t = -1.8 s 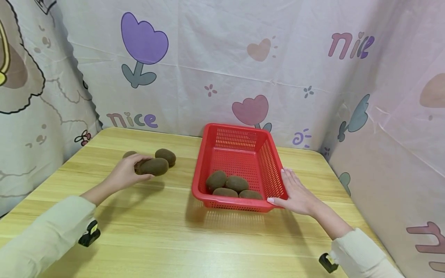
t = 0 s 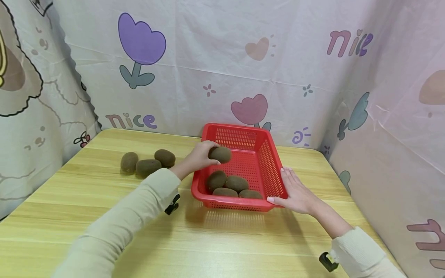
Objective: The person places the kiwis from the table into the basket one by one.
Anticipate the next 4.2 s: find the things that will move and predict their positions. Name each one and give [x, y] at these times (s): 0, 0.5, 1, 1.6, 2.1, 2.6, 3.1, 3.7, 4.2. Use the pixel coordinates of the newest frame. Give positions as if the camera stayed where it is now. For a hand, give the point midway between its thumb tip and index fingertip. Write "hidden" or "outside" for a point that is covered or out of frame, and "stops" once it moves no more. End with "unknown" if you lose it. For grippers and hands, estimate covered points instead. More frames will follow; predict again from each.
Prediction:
brown kiwi: [220, 154] [229, 163] [227, 165] [218, 163] stops
left hand: [216, 156] [224, 166] [223, 165] [220, 155] [200, 156] [178, 161] [154, 163] [146, 168] [148, 173]

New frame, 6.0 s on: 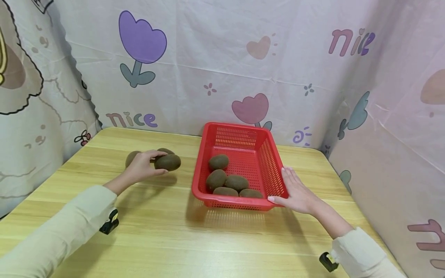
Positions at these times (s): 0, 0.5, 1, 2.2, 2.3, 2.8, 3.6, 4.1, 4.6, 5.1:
brown kiwi: [168, 162] [178, 154] [198, 146] [233, 166] [233, 166] [251, 159] stops
left hand: [160, 164] [171, 154] [193, 148] [230, 168] [230, 167] [221, 155] [186, 150] [170, 155] [166, 154] [165, 158]

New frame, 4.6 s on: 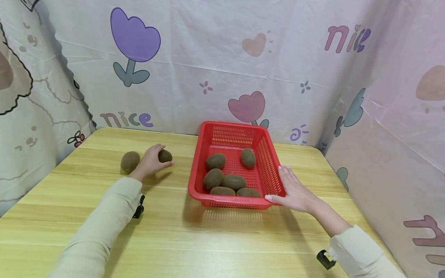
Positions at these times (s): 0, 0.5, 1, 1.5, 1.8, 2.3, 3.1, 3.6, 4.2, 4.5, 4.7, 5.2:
brown kiwi: [164, 156] [166, 158] [166, 160] [166, 160] [168, 157] [168, 148] [181, 139] [198, 139] [224, 150] [232, 157] [236, 163] [234, 168]
left hand: [162, 155] [161, 159] [161, 160] [160, 160] [161, 157] [162, 149] [175, 140] [194, 141] [220, 151] [228, 158] [232, 164] [232, 163]

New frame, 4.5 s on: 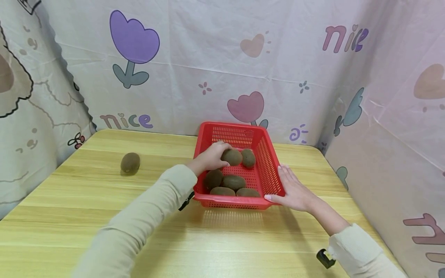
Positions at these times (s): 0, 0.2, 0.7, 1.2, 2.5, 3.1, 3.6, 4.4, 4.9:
brown kiwi: [232, 157] [236, 163] [233, 168] [229, 168] stops
left hand: [228, 158] [231, 164] [231, 164] [214, 149] [149, 153] [126, 159] [120, 161] [123, 164] [131, 162]

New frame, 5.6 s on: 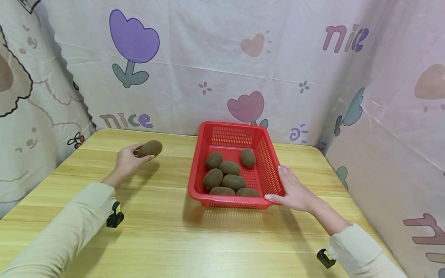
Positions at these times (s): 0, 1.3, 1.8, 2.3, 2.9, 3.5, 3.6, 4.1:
brown kiwi: [150, 150] [177, 144] [195, 148] [213, 154] [232, 164] [238, 172] [239, 172] [246, 169]
left hand: [142, 150] [170, 146] [188, 149] [209, 155] [227, 165] [235, 172] [236, 171] unknown

